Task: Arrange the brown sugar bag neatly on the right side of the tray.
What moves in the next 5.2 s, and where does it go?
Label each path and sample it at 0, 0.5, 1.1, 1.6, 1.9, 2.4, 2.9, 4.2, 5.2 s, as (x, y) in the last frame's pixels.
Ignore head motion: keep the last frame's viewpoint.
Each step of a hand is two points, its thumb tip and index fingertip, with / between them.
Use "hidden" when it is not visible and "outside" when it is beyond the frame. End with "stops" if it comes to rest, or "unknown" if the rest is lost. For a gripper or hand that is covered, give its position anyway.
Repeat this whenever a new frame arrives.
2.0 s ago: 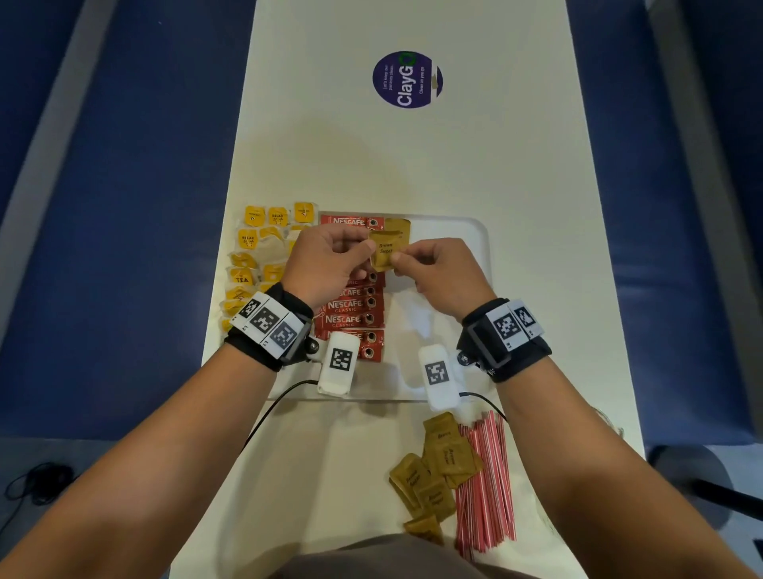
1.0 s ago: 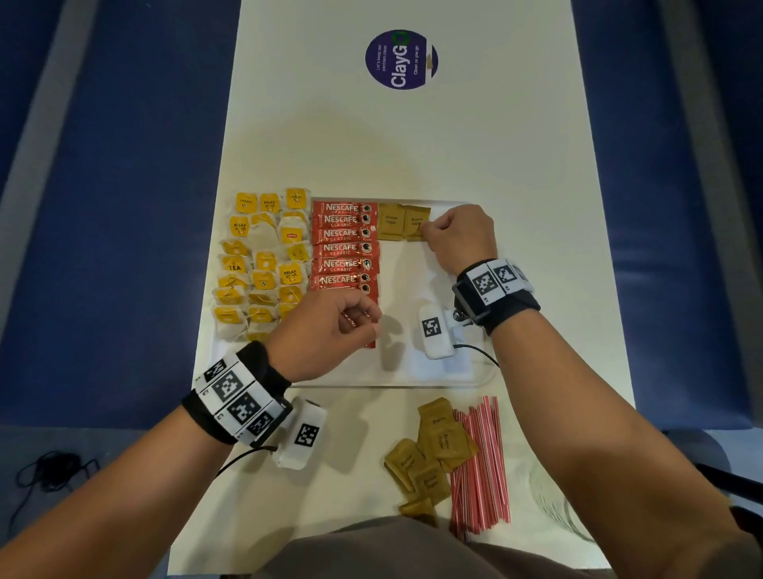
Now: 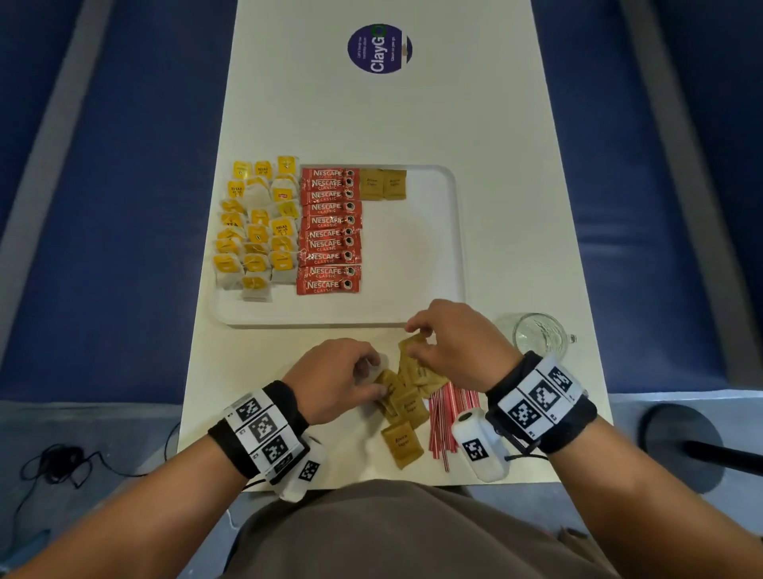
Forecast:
brown sugar packet: (412, 346) (412, 347) (412, 349) (395, 331) (382, 307) (377, 293) (365, 285) (372, 212) (371, 212)
brown sugar packet: (386, 383) (384, 380) (378, 367) (364, 338) (353, 318) (344, 317) (333, 305) (322, 276) (339, 267)
left hand: (389, 389)/(379, 365) (394, 396)/(385, 374) (383, 370)/(381, 370) (373, 335)/(370, 338) (364, 310)/(369, 308) (363, 312)/(359, 322) (351, 293)/(352, 299) (333, 281)/(332, 263) (332, 266)/(335, 259)
right hand: (406, 344)/(404, 327) (415, 378)/(413, 350) (416, 373)/(425, 369) (401, 339)/(402, 326) (390, 319)/(381, 312) (379, 292)/(374, 291) (371, 286)/(368, 262) (389, 206)/(391, 228) (355, 245)/(357, 258)

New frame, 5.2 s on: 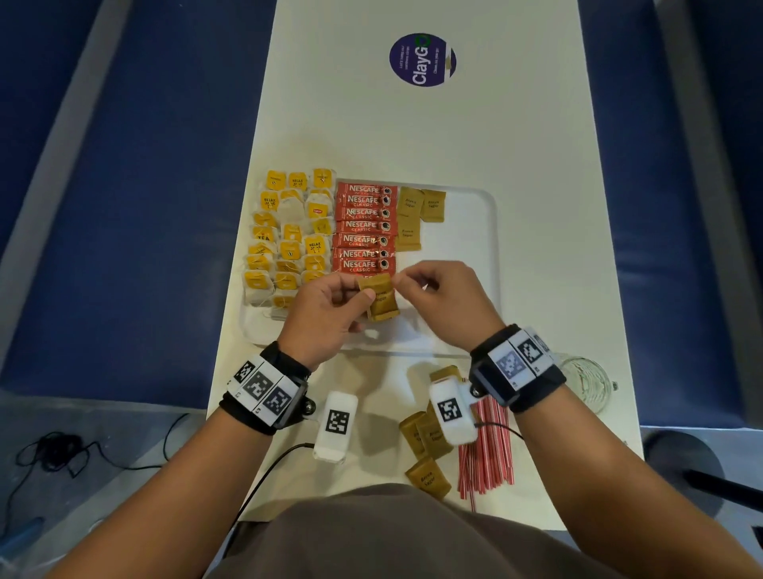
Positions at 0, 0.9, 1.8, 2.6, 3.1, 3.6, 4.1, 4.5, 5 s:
brown sugar packet: (378, 295) (432, 223) (434, 231) stops
brown sugar packet: (457, 420) (457, 420) (457, 420) (457, 420) (457, 420) (457, 420) (457, 420) (448, 419) (443, 414)
brown sugar packet: (445, 381) (445, 381) (445, 381) (445, 381) (436, 382) (428, 374) (419, 410) (417, 410) (415, 403)
brown sugar packet: (435, 433) (435, 433) (435, 433) (431, 423) (389, 389) (389, 373) (390, 397) hidden hidden
brown sugar packet: (412, 432) (412, 432) (412, 432) (412, 432) (408, 411) (411, 407) hidden hidden hidden
left hand: (370, 293)/(373, 286) (393, 321)/(391, 312) (443, 431)/(439, 411) (427, 419)/(419, 418) (401, 361)/(394, 376) (422, 400)/(422, 370) (407, 409)/(407, 411) (409, 391)/(410, 389) (419, 416)/(410, 399)
right hand: (397, 275)/(397, 286) (444, 216)/(440, 235) (443, 224)/(449, 233) (444, 390)/(465, 376) (441, 375)/(456, 379) (439, 365)/(444, 376) (441, 392)/(436, 394) (451, 423)/(445, 389) (447, 427)/(450, 407)

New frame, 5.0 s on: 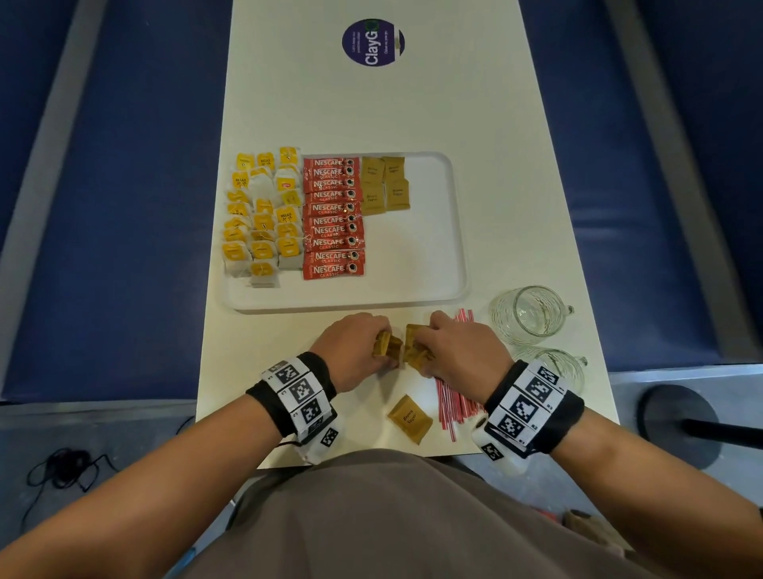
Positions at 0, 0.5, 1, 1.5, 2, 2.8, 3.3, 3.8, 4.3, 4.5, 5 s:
brown sugar packet: (417, 355) (414, 341) (403, 304) (381, 268) (382, 241) (399, 218) (396, 218) (392, 213) hidden hidden hidden
brown sugar packet: (390, 346) (374, 327) (361, 305) (350, 276) (345, 254) (347, 258) (354, 255) (353, 241) (371, 215) stops
brown sugar packet: hidden hidden hidden hidden hidden hidden (327, 251) (322, 245) (311, 246) stops
left hand: (396, 359)/(386, 344) (385, 339)/(372, 342) (382, 310)/(385, 310) (371, 279)/(373, 282) (368, 256)/(370, 259) (346, 259)/(360, 248) (348, 251)/(353, 244) (350, 242)/(350, 235) (341, 246)/(341, 241) stops
right hand: (423, 366)/(424, 349) (414, 356)/(433, 359) (403, 311)/(392, 310) (390, 271)/(387, 272) (395, 243)/(390, 248) (420, 218)/(420, 234) (409, 216)/(418, 238) (363, 239)/(364, 252) (383, 210)/(380, 226) (381, 214)/(381, 227) (386, 214)/(389, 228)

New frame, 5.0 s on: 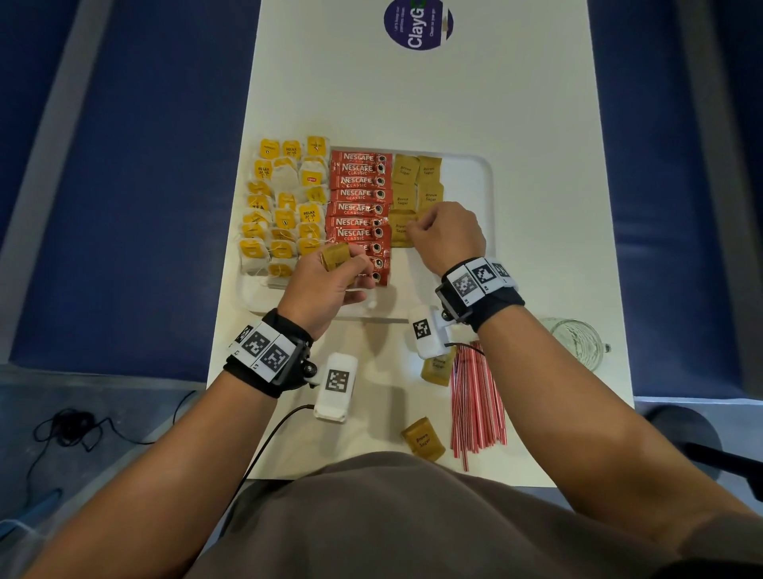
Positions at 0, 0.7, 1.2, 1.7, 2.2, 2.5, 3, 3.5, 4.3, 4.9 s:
brown sugar packet: (336, 255) (364, 265) (381, 264) (405, 265) (422, 272) (423, 272) (432, 255) (433, 249) (427, 257) (427, 255)
brown sugar packet: hidden (348, 278) (355, 265) (368, 274) (382, 275) (386, 273) (394, 261) (399, 252) stops
left hand: (368, 260)/(368, 253) (358, 260)/(377, 249) (375, 260)/(384, 246) (377, 245)/(393, 246) (388, 285)/(395, 253) (398, 273)/(410, 270) (387, 256)/(400, 246) (392, 245)/(389, 243) (393, 249)/(386, 267) (396, 244)/(383, 266)
right hand: (418, 221)/(418, 238) (441, 206)/(443, 210) (400, 238)/(395, 252) (417, 267)/(412, 277) (434, 276)/(429, 282) (435, 279)/(430, 283) (445, 258)/(436, 260) (451, 247)/(442, 260) (444, 255)/(446, 275) (444, 256)/(448, 280)

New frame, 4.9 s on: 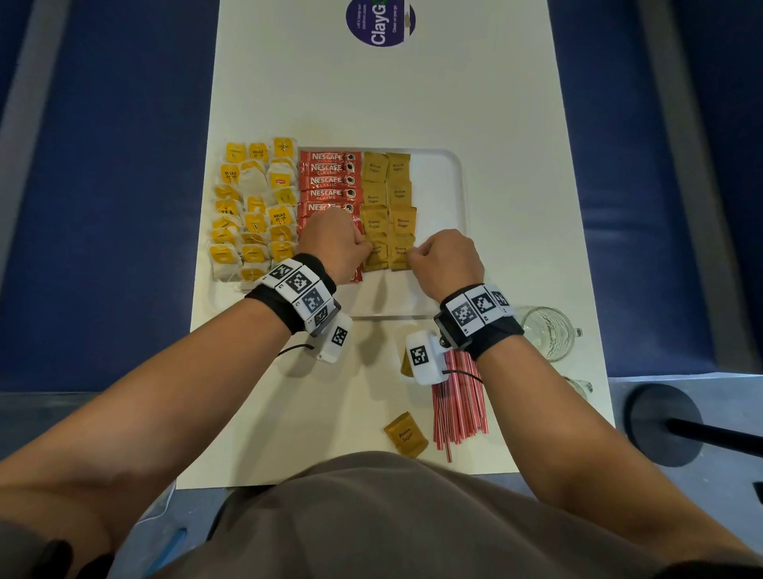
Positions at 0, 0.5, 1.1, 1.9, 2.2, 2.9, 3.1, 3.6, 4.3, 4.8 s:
brown sugar packet: (405, 435) (405, 435) (408, 443) (397, 431) (393, 407) (361, 345) (363, 326) (370, 287) (373, 281) (374, 279)
brown sugar packet: (408, 362) (408, 362) (420, 370) (420, 375) (419, 381) (391, 361) (391, 348) (410, 291) (405, 276) (401, 277)
left hand: (368, 242)/(357, 265) (377, 294)/(363, 285) (408, 420)/(393, 403) (395, 409)/(393, 407) (387, 396)/(382, 398) (365, 335)/(368, 330) (362, 332)/(370, 321) (366, 283)/(366, 283) (368, 273)/(362, 290) (365, 272)/(360, 294)
right hand: (417, 251)/(422, 275) (406, 279)/(406, 277) (408, 370)/(423, 349) (408, 374)/(418, 364) (409, 373)/(418, 370) (394, 351)/(385, 360) (398, 337)/(386, 347) (411, 287)/(405, 284) (406, 269)/(411, 272) (402, 266)/(419, 254)

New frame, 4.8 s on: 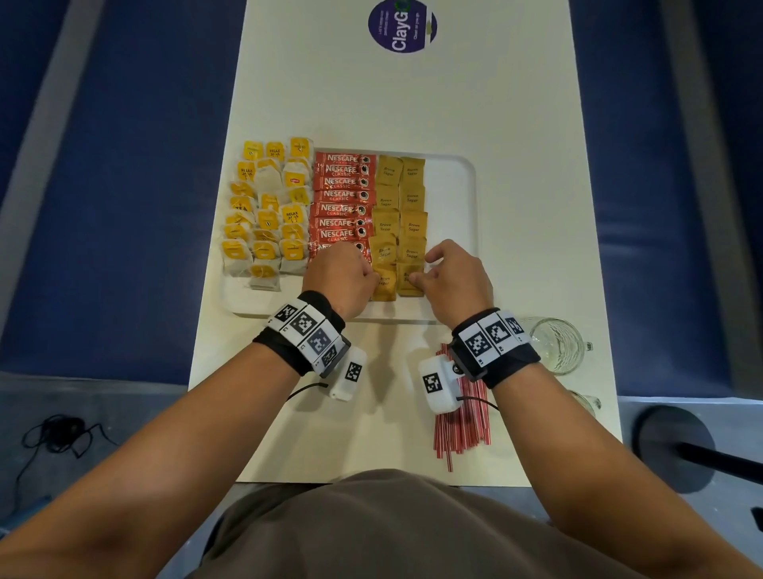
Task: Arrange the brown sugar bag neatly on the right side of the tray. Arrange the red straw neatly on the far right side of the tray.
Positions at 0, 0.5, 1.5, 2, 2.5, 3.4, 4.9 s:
bunch of red straws: (461, 406) (461, 406) (461, 406) (461, 406) (456, 398) (436, 374) (373, 362)
left hand: (374, 274)/(368, 296) (377, 251)/(370, 234) (374, 250)/(374, 231) (376, 259)/(374, 242) (404, 348)/(397, 336) (405, 401)/(397, 381) (354, 370)/(358, 355)
right hand: (411, 270)/(429, 259) (424, 239)/(428, 230) (428, 228)/(425, 223) (431, 245)/(431, 234) (455, 344)/(467, 339) (426, 410)/(454, 368) (387, 371)/(381, 363)

